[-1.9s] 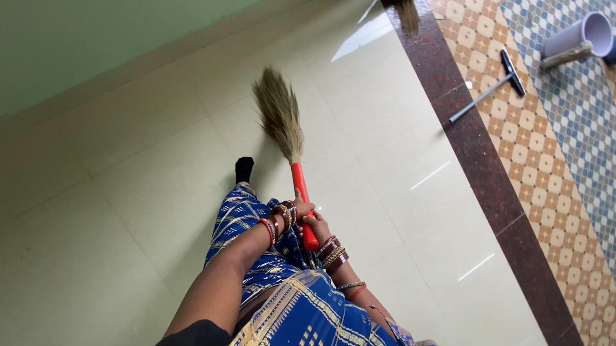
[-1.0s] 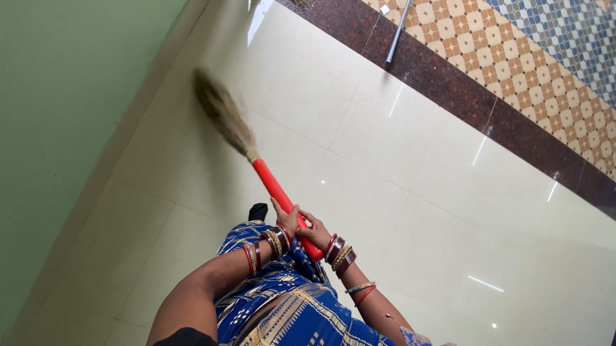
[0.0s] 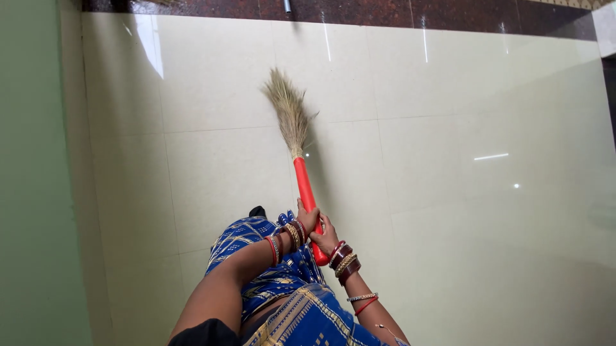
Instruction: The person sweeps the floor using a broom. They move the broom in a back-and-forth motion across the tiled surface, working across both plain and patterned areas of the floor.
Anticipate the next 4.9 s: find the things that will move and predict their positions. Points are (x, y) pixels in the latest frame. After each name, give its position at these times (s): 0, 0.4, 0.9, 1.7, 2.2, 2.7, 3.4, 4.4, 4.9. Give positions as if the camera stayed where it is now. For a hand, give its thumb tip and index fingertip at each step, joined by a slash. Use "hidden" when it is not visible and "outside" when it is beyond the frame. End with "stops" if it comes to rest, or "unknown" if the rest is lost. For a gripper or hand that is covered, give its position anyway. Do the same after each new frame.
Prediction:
grass broom with red handle: (298, 160) (255, 198) (274, 212) (299, 264) (249, 194) (264, 158) (260, 210) (280, 157) (279, 179)
left hand: (318, 207)/(294, 195) (293, 239)/(267, 234) (296, 254)/(272, 238) (267, 304)/(274, 290) (244, 232)/(239, 235) (244, 211)/(240, 197) (234, 241)/(244, 241) (246, 203)/(247, 192) (232, 189)/(256, 198)
right hand: (308, 231)/(317, 207) (292, 271)/(293, 246) (281, 278)/(289, 260) (264, 282)/(262, 279) (217, 233)/(221, 230) (220, 211)/(231, 206) (227, 224)/(227, 222) (220, 196)/(235, 194) (247, 192)/(247, 192)

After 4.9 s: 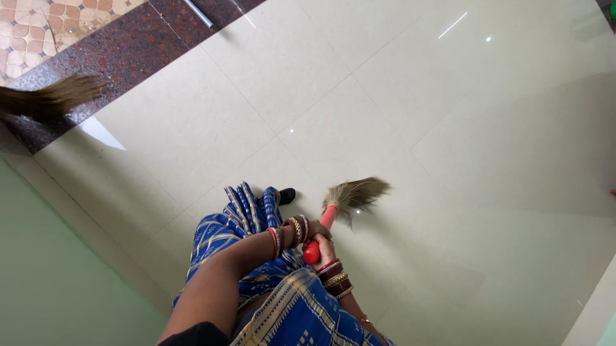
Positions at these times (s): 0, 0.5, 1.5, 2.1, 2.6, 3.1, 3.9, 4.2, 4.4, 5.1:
grass broom with red handle: (332, 206) (297, 127) (353, 153) (317, 102) (360, 104) (364, 124) (345, 25) (380, 57) (368, 79) (336, 17)
left hand: (304, 242)/(328, 236) (311, 164)/(305, 168) (341, 180)/(341, 170) (324, 137)/(315, 142) (356, 154)/(345, 149) (363, 153)/(357, 150) (348, 81)/(327, 73) (368, 94)/(357, 91) (361, 99)/(355, 97) (337, 46)/(330, 47)
right hand: (313, 233)/(311, 231) (294, 174)/(298, 169) (332, 173)/(330, 172) (309, 144)/(312, 141) (339, 156)/(343, 154) (346, 145)/(343, 144) (333, 81)/(336, 81) (361, 86)/(359, 91) (371, 102)/(364, 119) (321, 40)/(325, 46)

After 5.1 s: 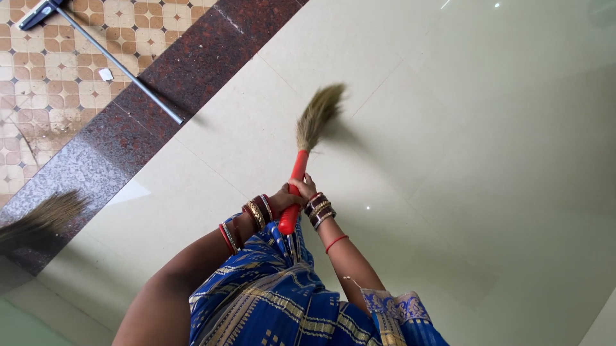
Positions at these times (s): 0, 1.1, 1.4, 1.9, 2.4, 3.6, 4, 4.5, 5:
grass broom with red handle: (303, 152) (348, 139) (338, 93) (353, 47) (393, 121) (405, 68) (409, 109) (390, 28) outside
left hand: (305, 202)/(300, 192) (334, 159)/(334, 163) (332, 129)/(330, 125) (356, 109)/(341, 86) (376, 137)/(374, 140) (381, 111)/(380, 101) (394, 120)/(390, 123) (383, 58)/(379, 60) (402, 13)/(392, 3)
right hand: (289, 178)/(297, 171) (325, 140)/(319, 146) (316, 116)/(318, 121) (338, 95)/(339, 92) (376, 118)/(369, 123) (376, 96)/(380, 96) (399, 99)/(391, 102) (374, 46)/(374, 54) (388, 11)/(388, 14)

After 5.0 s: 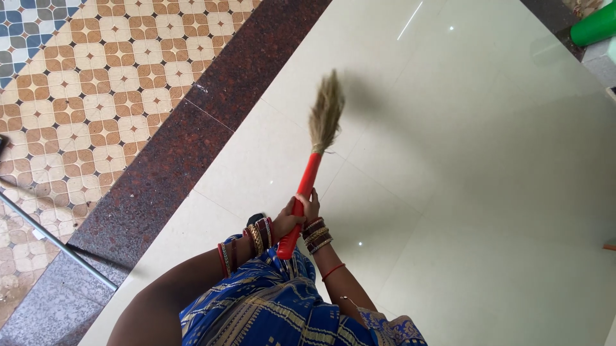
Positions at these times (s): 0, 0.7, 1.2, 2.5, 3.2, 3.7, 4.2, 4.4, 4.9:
grass broom with red handle: (317, 155) (349, 208) (328, 144) (370, 144) (360, 83) (407, 139) (390, 95) (376, 72) (402, 49)
left hand: (304, 220)/(297, 195) (332, 224)/(330, 225) (324, 181)/(324, 176) (358, 169)/(357, 174) (363, 138)/(345, 124) (391, 155)/(390, 158) (381, 122)/(380, 125) (377, 102)/(374, 103) (387, 88)/(381, 80)
right hand: (299, 193)/(303, 188) (334, 203)/(325, 206) (313, 163)/(318, 164) (352, 149)/(352, 155) (349, 123)/(350, 120) (388, 140)/(382, 148) (375, 103)/(373, 110) (365, 93)/(366, 96) (376, 83)/(382, 83)

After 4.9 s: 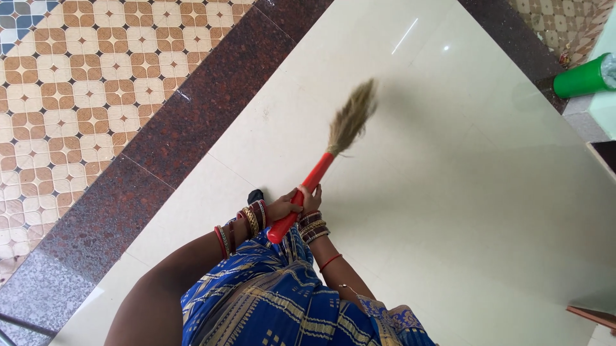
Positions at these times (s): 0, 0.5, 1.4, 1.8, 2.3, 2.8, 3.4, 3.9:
grass broom with red handle: (329, 155) (340, 212) (321, 115) (372, 158) (370, 135) (353, 86) (426, 114) (402, 117)
left hand: (302, 209)/(303, 189) (327, 231)/(328, 229) (314, 173)/(313, 156) (344, 177)/(345, 179) (363, 159)/(362, 163) (358, 126)/(353, 122) (400, 138)/(399, 138) (390, 143)/(388, 146)
right hand: (302, 186)/(312, 181) (324, 211)/(317, 211) (307, 155)/(312, 151) (346, 164)/(345, 169) (354, 142)/(350, 148) (344, 116)/(345, 117) (396, 126)/(399, 130) (385, 126)/(385, 132)

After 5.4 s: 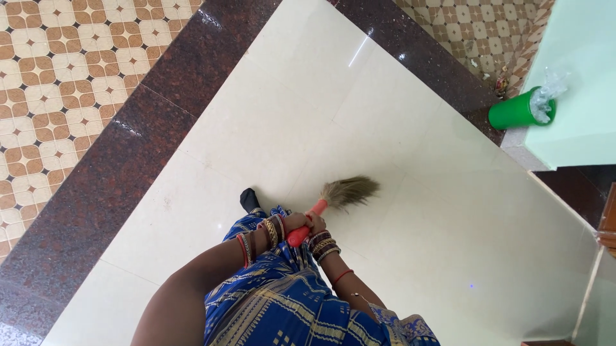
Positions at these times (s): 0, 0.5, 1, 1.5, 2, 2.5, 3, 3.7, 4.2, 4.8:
grass broom with red handle: (323, 202) (285, 133) (319, 117) (333, 157) (311, 95) (332, 57) (373, 105) (316, 57) (359, 45) (358, 47)
left hand: (314, 225)/(314, 229) (286, 178)/(285, 173) (303, 173)/(298, 159) (324, 170)/(323, 176) (314, 129)/(315, 130) (332, 108)/(325, 98) (360, 116)/(360, 123) (337, 90)/(331, 90) (358, 89)/(353, 83) (358, 66)/(358, 71)
right hand: (304, 213)/(302, 211) (276, 164)/(280, 163) (299, 155)/(305, 154) (319, 154)/(315, 157) (301, 117)/(307, 118) (320, 99)/(323, 96) (354, 105)/(354, 110) (320, 84)/(318, 85) (348, 77)/(349, 77) (345, 49)/(343, 56)

